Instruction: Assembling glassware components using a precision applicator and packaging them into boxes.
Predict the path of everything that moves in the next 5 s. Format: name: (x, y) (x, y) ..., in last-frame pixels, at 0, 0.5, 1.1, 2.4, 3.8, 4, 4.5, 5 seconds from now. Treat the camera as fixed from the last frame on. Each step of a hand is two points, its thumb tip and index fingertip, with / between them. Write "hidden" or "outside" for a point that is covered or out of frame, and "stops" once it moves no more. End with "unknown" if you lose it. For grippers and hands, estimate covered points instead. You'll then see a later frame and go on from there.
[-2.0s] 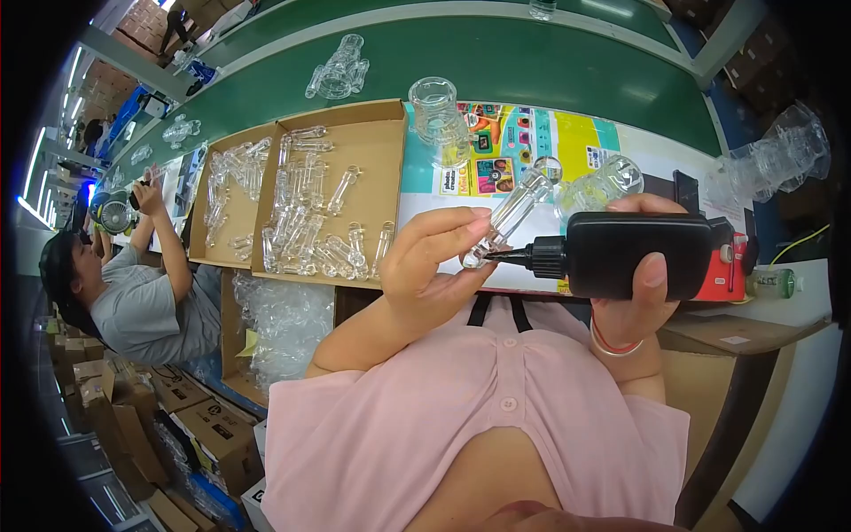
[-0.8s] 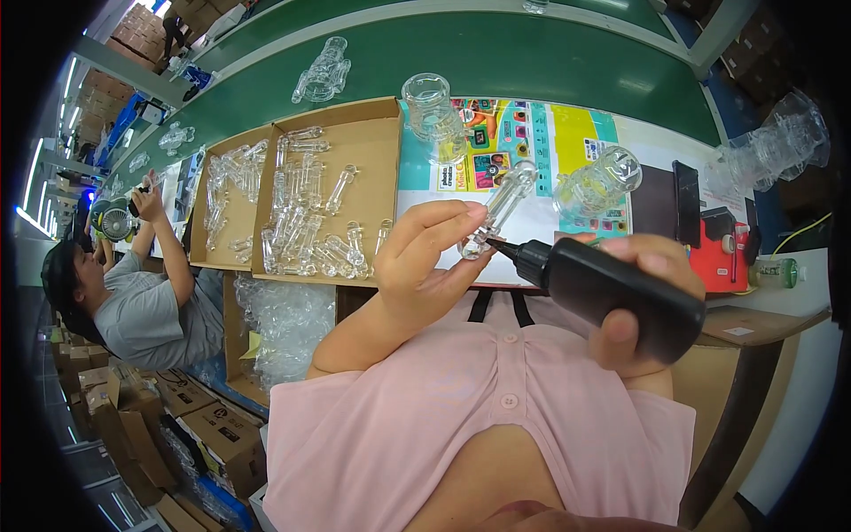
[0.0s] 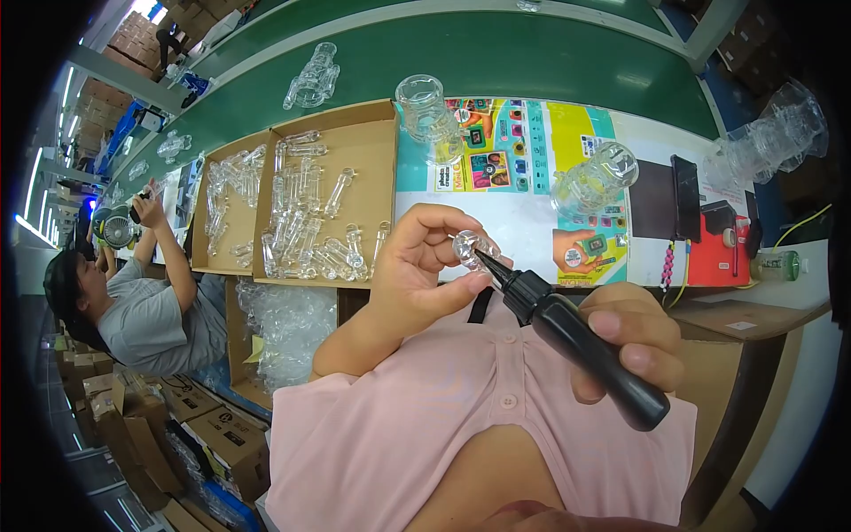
black glue applicator bottle: (588, 351) (579, 351) (606, 316) (640, 228) (659, 228) (650, 244) (619, 301) (624, 268)
small clear glass tube: (481, 253) (475, 249) (487, 243) (438, 196) hidden (410, 196) stops
small clear glass tube: hidden hidden hidden hidden (446, 201) (501, 220) (510, 219) (509, 215)
left hand: (483, 281)/(469, 225) (482, 273)/(462, 224) (481, 266)/(461, 230) (445, 211)/(424, 171) (434, 225)/(418, 186) (480, 249)/(474, 208) (483, 261)/(474, 227) (482, 261)/(477, 229)
right hand: (566, 380)/(631, 356) (554, 369)/(615, 360) (609, 375)/(655, 295) (685, 225)/(649, 177) (701, 229)/(673, 174) (690, 247)/(659, 183) (629, 369)/(660, 253) (650, 279)/(643, 205)

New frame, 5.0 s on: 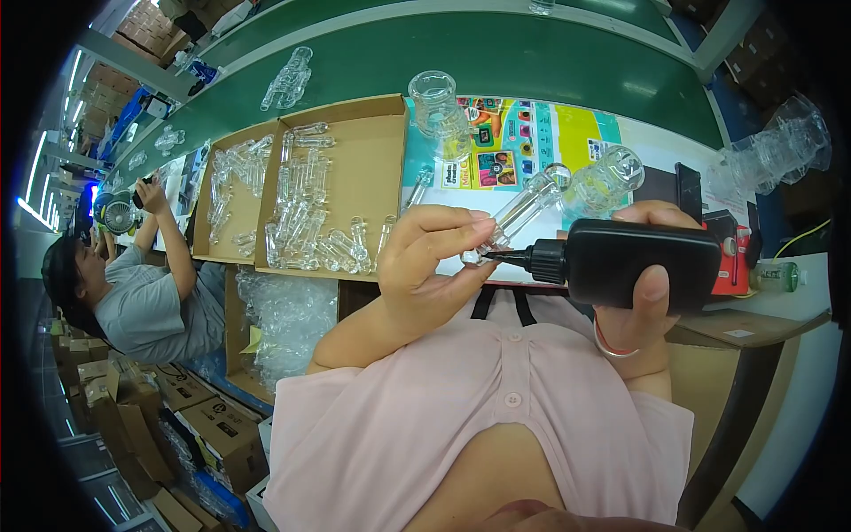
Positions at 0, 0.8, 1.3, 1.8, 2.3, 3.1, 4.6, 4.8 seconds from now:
black glue applicator bottle: (630, 266) (603, 316) (596, 331) (590, 346) (595, 340) (662, 215) (661, 164) (661, 164)
small clear glass tube: (519, 211) (504, 211) (504, 234) (487, 247) (498, 243) (510, 238) (602, 241) (684, 231)
left hand: (489, 256)/(487, 224) (483, 248)/(488, 215) (484, 256)/(495, 215) (493, 275)/(481, 220) (490, 265)/(471, 221) (501, 258)/(489, 221) (589, 229)/(584, 210) (581, 203)/(555, 138)
right hand: (656, 277)/(649, 206) (577, 334)/(640, 289) (578, 385)/(635, 317) (570, 394)/(632, 345) (580, 388)/(636, 334) (725, 219)/(692, 152) (617, 259)/(635, 219) (714, 232)/(713, 197)

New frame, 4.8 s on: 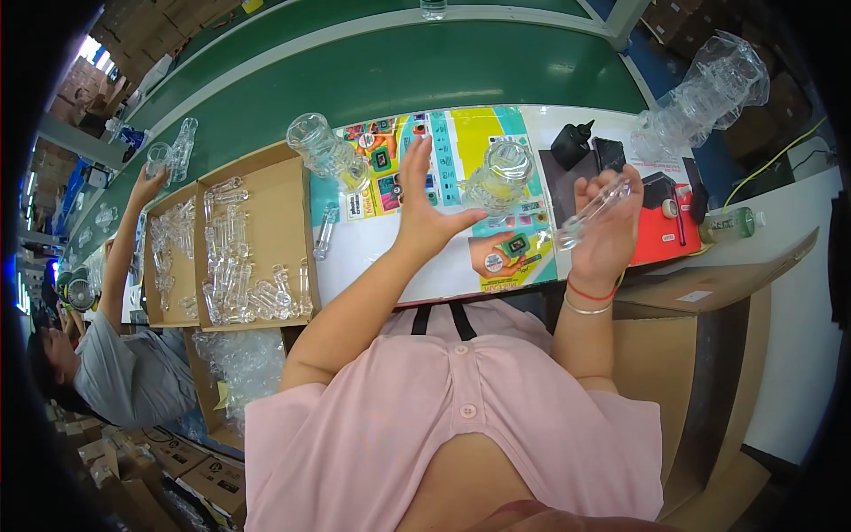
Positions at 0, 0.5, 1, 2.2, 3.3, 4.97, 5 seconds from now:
small clear glass tube: (326, 231) (326, 231) (326, 231) (326, 231) (334, 242) (376, 420) (389, 432)
small clear glass tube: (594, 213) (543, 232) (476, 270) (370, 276) hidden hidden hidden
large clear glass vessel: (499, 178) (448, 200) (429, 224) (322, 248) (263, 298) (352, 408) (362, 421)
left hand: (480, 209)/(440, 149) (449, 257)/(428, 174) (441, 306)/(413, 196) (350, 313)/(332, 222) (255, 319)/(263, 268) (384, 400)/(390, 343) (388, 412)/(399, 363)
right hand: (629, 206)/(623, 168) (575, 208)/(560, 177) (510, 266)/(505, 220) (393, 171)/(362, 154) (353, 225)/(335, 218) (421, 395)/(342, 349) (437, 419)/(350, 374)

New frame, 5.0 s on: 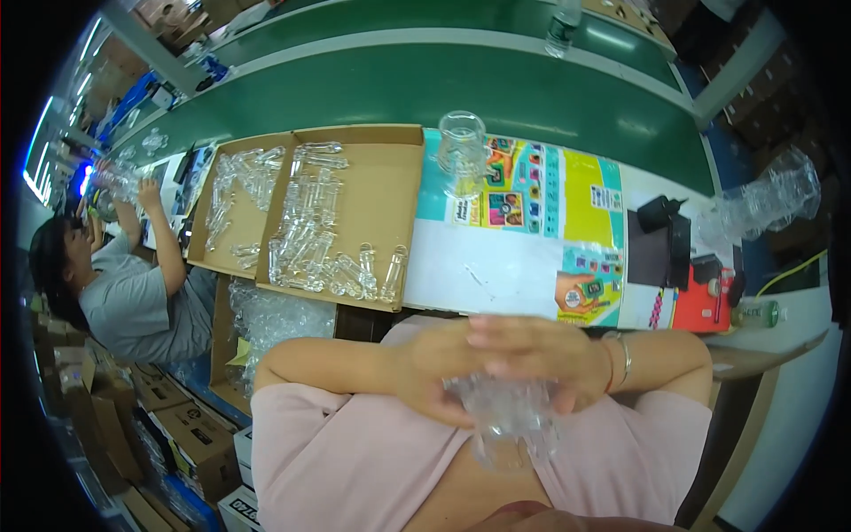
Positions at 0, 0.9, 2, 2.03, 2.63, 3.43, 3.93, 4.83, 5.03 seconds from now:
black glue applicator bottle: (657, 213) (657, 213) (657, 213) (657, 213) (657, 213) (657, 213) (640, 198) (643, 260) (636, 277)
small clear glass tube: (547, 418) (528, 278) (558, 105) (550, 102) (525, 104) stops
small clear glass tube: hidden hidden (498, 97) (490, 96) (475, 90) stops
large clear glass vessel: (505, 410) (453, 283) (525, 91) (518, 90) (501, 88) stops
small clear glass tube: hidden hidden hidden hidden hidden hidden (407, 214) (529, 249) (529, 250)
left hand: (476, 409)/(511, 363) (462, 330)/(452, 245) (408, 281)/(404, 252) (406, 281)/(402, 253) (234, 252)/(235, 231) (236, 214)/(231, 208) (384, 232)/(376, 206) (508, 287)/(491, 253) (510, 290)/(493, 258)
right hand: (574, 411)/(490, 364) (544, 294)/(535, 263) (556, 108)/(545, 118) (555, 106)/(543, 114) (682, 217)/(697, 214) (662, 232)/(680, 231) (633, 202)/(642, 188) (677, 256)/(648, 214) (667, 286)/(654, 232)

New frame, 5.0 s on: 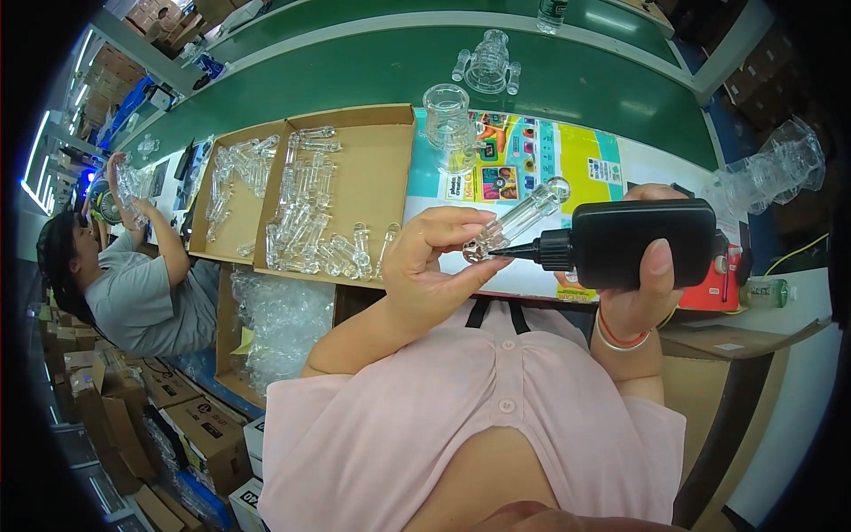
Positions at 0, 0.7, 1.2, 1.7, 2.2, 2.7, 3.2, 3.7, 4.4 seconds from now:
black glue applicator bottle: (633, 245) (630, 268) (626, 263) (628, 269) (605, 329) (609, 350) (599, 352) (623, 313) (610, 194)
small clear glass tube: (517, 219) (526, 220) (528, 223) (526, 227) (517, 236) (507, 260) (510, 261) (511, 257) hidden
left hand: (500, 262)/(478, 227) (508, 267)/(484, 237) (506, 265)/(485, 242) (501, 263)/(490, 240) (500, 263)/(494, 234) (505, 288)/(500, 234) (503, 284)/(490, 234) (503, 276)/(491, 236) (450, 201)/(438, 173)
right hand: (665, 250)/(649, 195) (647, 276)/(652, 214) (640, 265)/(647, 211) (635, 270)/(649, 219) (573, 342)/(633, 307) (589, 395)/(649, 340) (578, 390)/(637, 348) (611, 329)/(661, 274) (634, 188)/(617, 180)

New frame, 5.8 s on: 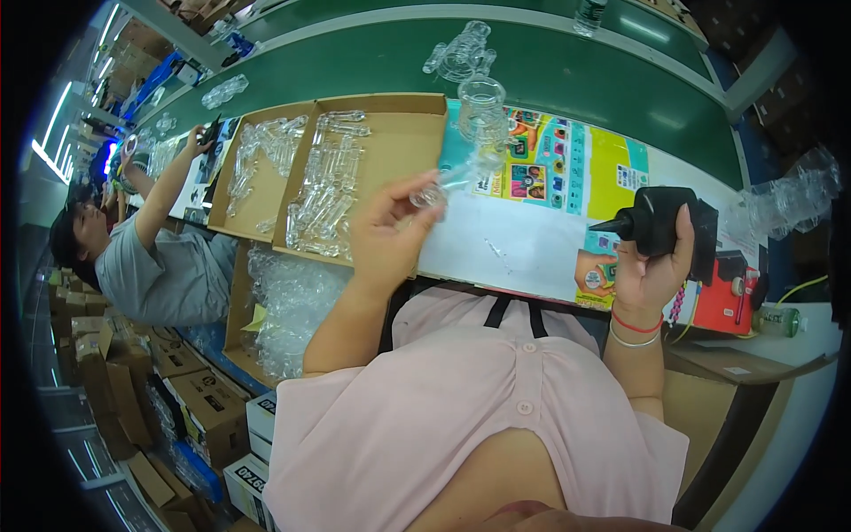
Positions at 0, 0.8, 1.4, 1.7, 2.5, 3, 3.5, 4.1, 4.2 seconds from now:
black glue applicator bottle: (657, 221) (656, 292) (661, 283) (659, 284) (622, 347) (626, 364) (607, 370) (617, 342) (647, 331)
small clear glass tube: (455, 180) (555, 220) (561, 224) (561, 231) (549, 240) (530, 264) (547, 259) (534, 223) (538, 232)
left hand: (435, 209)/(428, 181) (527, 266)/(514, 234) (530, 266)/(515, 242) (530, 268)/(524, 245) (524, 265)/(525, 234) (524, 291)/(530, 237) (526, 280)/(519, 235) (522, 259)/(519, 231) (523, 257)/(517, 227)
right hand: (688, 210)/(671, 197) (672, 322)/(683, 247) (681, 294)/(684, 230) (676, 293)/(684, 233) (591, 384)/(658, 333) (599, 404)/(665, 366) (594, 372)/(639, 379) (593, 373)/(652, 353) (638, 362)/(694, 301)

